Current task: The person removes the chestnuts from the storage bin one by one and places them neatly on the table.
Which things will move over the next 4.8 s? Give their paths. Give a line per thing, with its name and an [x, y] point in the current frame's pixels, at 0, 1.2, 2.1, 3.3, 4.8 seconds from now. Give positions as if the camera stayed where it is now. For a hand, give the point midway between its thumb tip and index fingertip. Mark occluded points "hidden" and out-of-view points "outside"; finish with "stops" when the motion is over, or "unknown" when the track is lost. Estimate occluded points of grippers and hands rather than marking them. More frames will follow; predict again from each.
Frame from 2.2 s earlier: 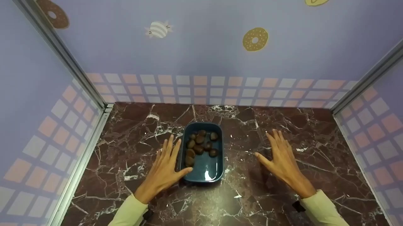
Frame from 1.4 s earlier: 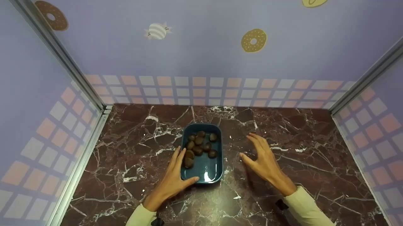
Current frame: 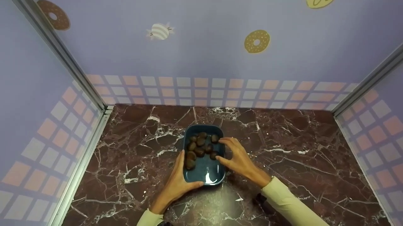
brown chestnut: [213, 154] [213, 155] [214, 155] [215, 151] [235, 151]
right hand: [215, 147] [210, 150] [214, 152] [213, 148] [233, 149]

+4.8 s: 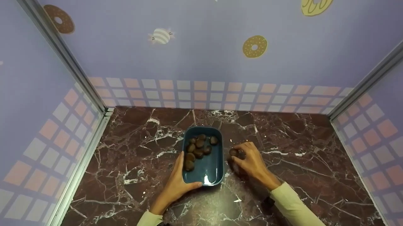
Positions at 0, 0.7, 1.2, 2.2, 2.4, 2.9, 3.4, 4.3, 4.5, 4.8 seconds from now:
right hand: [231, 150] [235, 151] [235, 153] [221, 147] [216, 147] [209, 148] stops

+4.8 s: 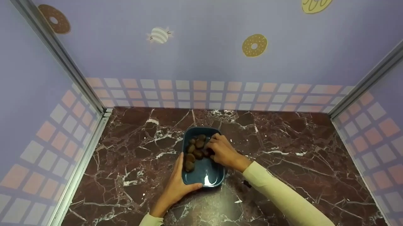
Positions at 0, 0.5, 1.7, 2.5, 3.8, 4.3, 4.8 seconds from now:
brown chestnut: [206, 152] [206, 152] [224, 152] [237, 155] [250, 158] hidden hidden
right hand: [206, 150] [205, 150] [222, 151] [235, 154] [247, 155] [241, 150] [227, 147]

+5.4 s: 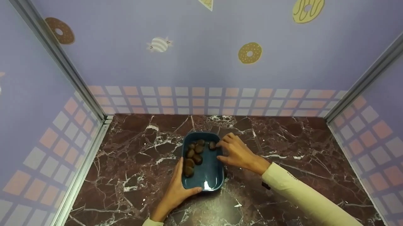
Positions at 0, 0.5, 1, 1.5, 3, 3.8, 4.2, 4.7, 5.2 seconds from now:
brown chestnut: [212, 146] [212, 146] [211, 147] [211, 150] [214, 157] [219, 160] [222, 159] [228, 159] [244, 154]
right hand: [215, 149] [210, 150] [209, 149] [208, 151] [209, 155] [213, 158] [218, 157] [224, 158] [242, 153]

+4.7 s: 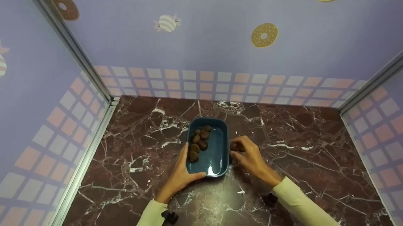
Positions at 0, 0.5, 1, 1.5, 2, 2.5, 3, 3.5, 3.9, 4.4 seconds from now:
brown chestnut: [234, 146] [250, 143] [266, 145] [266, 150] [266, 150] [267, 149] hidden hidden hidden [267, 151]
right hand: [230, 145] [248, 141] [262, 142] [265, 148] [264, 147] [263, 143] [252, 141] [242, 139] [237, 138] [228, 139]

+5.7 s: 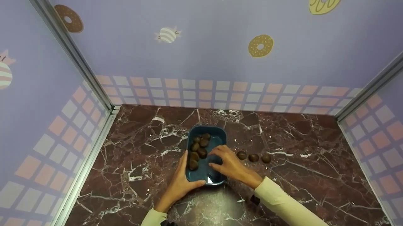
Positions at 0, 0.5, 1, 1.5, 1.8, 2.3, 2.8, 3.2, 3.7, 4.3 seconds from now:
brown chestnut: [202, 153] [202, 153] [202, 153] [202, 154] [201, 154] [202, 155] [202, 156] [202, 157] [204, 155] [219, 158]
right hand: [207, 157] [201, 158] [200, 154] [199, 153] [199, 154] [200, 154] [200, 155] [201, 155] [201, 150] [216, 155]

